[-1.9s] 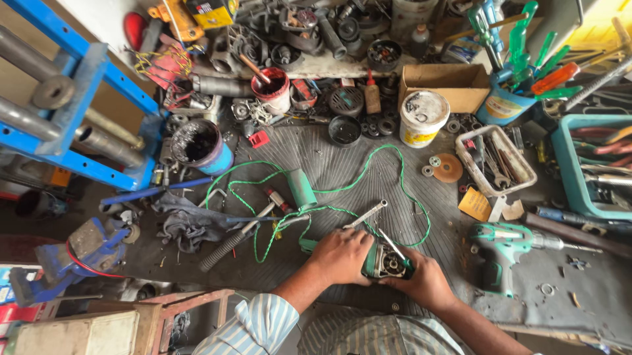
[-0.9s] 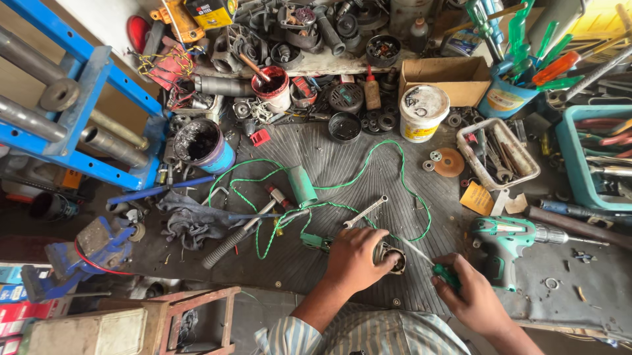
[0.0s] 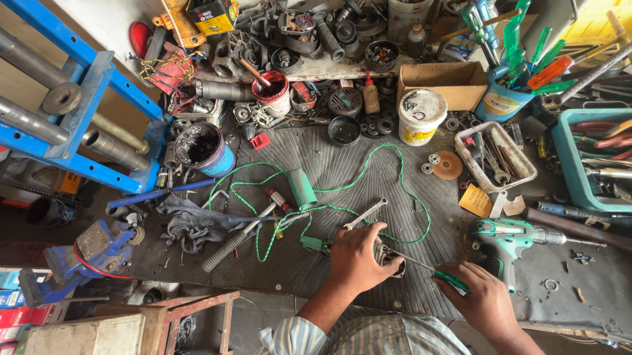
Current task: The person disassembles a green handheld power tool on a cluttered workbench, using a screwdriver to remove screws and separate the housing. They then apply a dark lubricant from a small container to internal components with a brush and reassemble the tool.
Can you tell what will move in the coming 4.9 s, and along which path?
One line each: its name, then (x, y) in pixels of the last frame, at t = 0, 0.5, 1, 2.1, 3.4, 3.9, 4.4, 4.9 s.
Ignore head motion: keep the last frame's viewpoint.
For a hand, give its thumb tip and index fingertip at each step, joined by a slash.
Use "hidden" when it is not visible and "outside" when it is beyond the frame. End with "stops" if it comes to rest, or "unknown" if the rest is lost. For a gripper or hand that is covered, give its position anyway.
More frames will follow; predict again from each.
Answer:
left hand: (400, 260)/(385, 226) (395, 259)/(387, 231) (386, 253)/(384, 246) (386, 252)/(383, 247) (385, 259)/(383, 243) (381, 263)/(380, 230) (382, 263)/(381, 231) (378, 264)/(385, 231)
right hand: (436, 282)/(443, 270) (436, 281)/(441, 268) (440, 281)/(445, 268) (436, 282)/(441, 269) (430, 285)/(443, 270) (427, 288)/(443, 268) (427, 290)/(441, 264) (432, 285)/(439, 287)

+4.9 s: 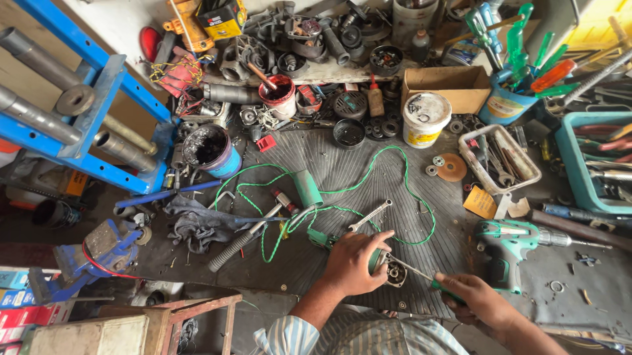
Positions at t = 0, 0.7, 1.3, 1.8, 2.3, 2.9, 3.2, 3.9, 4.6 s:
green angle grinder: (365, 256) (365, 256) (364, 256) (365, 254) (352, 227) stops
green-handled screwdriver: (430, 280) (425, 285) (425, 283) (427, 275) (410, 252) (417, 261) (413, 258) (407, 255) (404, 253)
left hand: (383, 266)/(391, 233) (382, 268)/(391, 235) (383, 267)/(390, 236) (384, 263)/(384, 230) (368, 235)/(367, 202) (368, 243)/(370, 212) (368, 240)/(368, 210) (364, 239)/(370, 214) (361, 238)/(367, 212)
right hand: (437, 288)/(444, 289) (428, 302)/(432, 292) (430, 295)/(440, 285) (424, 284)/(437, 277) (409, 257)/(415, 255) (419, 267)/(422, 267) (417, 269)/(427, 263) (411, 265)/(417, 252) (407, 266)/(408, 244)

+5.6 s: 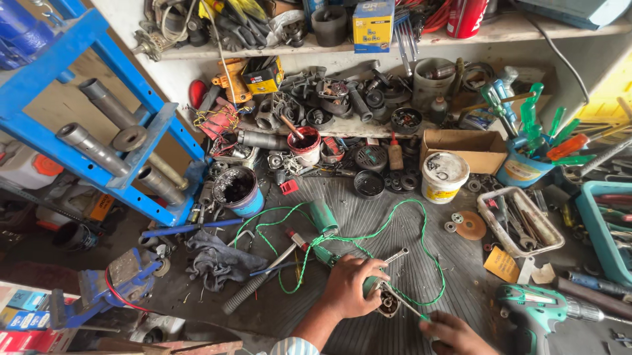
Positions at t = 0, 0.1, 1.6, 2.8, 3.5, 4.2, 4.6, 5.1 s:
green angle grinder: (362, 281) (363, 281) (358, 277) (368, 291) (366, 298) stops
green-handled screwdriver: (419, 315) (417, 314) (414, 305) (446, 301) (464, 320) (464, 327) (431, 346) (425, 353)
left hand: (377, 291)/(383, 265) (377, 291)/(383, 265) (380, 292)/(378, 278) (380, 323)/(391, 279) (369, 180)/(370, 181) (379, 180)/(376, 174) (358, 298)/(363, 291) (372, 324)/(376, 322)
right hand: (420, 336)/(419, 317) (413, 328)/(422, 316) (418, 308)/(427, 307) (422, 306)/(428, 299) (428, 304)/(437, 285) (434, 309)/(440, 291) (425, 351)/(417, 326) outside/(416, 334)

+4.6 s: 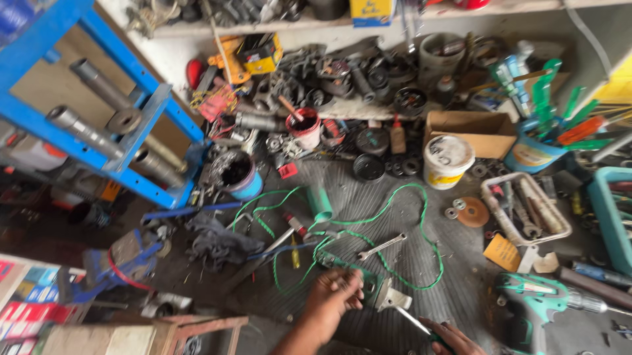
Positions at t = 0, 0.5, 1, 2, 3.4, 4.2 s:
green-handled screwdriver: (428, 330) (421, 336) (424, 345) (435, 340) (430, 334) (442, 329)
left hand: (355, 282)/(361, 276) (369, 307)/(373, 305) (378, 314)/(383, 312) (395, 304)/(405, 310) (369, 309)/(377, 274) (374, 307)/(380, 274)
right hand: (422, 334)/(415, 310) (421, 349)/(413, 318) (420, 352)/(409, 322) (428, 331)/(435, 322) (432, 352)/(446, 327) (445, 337)/(453, 331)

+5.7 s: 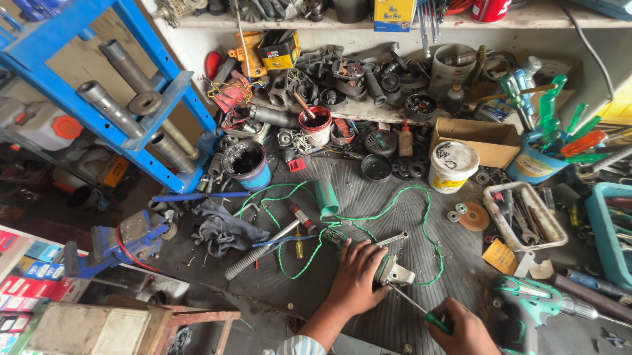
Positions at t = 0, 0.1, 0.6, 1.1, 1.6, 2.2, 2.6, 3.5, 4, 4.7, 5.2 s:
right hand: (426, 324)/(434, 312) (426, 324)/(438, 315) (419, 319)/(436, 319) (422, 325)/(434, 318) (420, 325)/(431, 314) (420, 323)/(430, 315) (415, 308)/(423, 332) (413, 324)/(417, 314) (407, 320)/(405, 300) (404, 307)/(417, 292) (404, 316)/(406, 311)

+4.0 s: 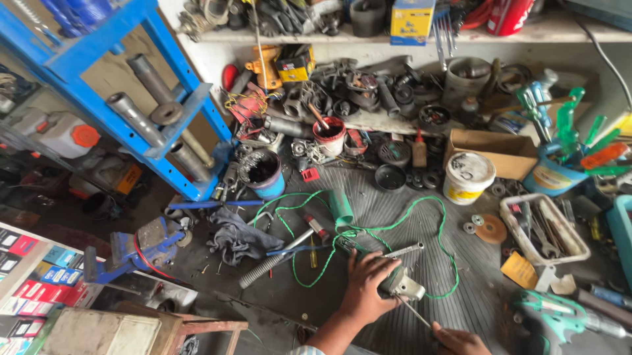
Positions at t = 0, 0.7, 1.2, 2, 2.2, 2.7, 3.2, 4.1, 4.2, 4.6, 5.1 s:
green angle grinder: (383, 273) (384, 274) (383, 274) (383, 274) (383, 275) (381, 277) (371, 282) (371, 297) stops
green-handled screwdriver: (430, 325) (429, 326) (429, 329) (430, 330) (427, 330) (433, 334) (449, 313) (441, 309) (440, 313) stops
left hand: (405, 298)/(397, 259) (405, 300)/(397, 259) (402, 300)/(396, 260) (404, 302)/(397, 262) (405, 301)/(397, 261) (402, 302)/(395, 262) (394, 316)/(397, 279) (395, 185)/(392, 183) (398, 179)/(395, 185) (392, 174)/(391, 181) (401, 172)/(399, 175)
right hand: (422, 335)/(420, 314) (418, 321)/(432, 305) (419, 330)/(420, 325) (422, 332)/(427, 322) (421, 328)/(422, 326) (430, 326)/(422, 327) (424, 320)/(437, 311) (411, 317)/(429, 305) (410, 320)/(431, 308) (423, 317)/(431, 310) (415, 331)/(426, 313)

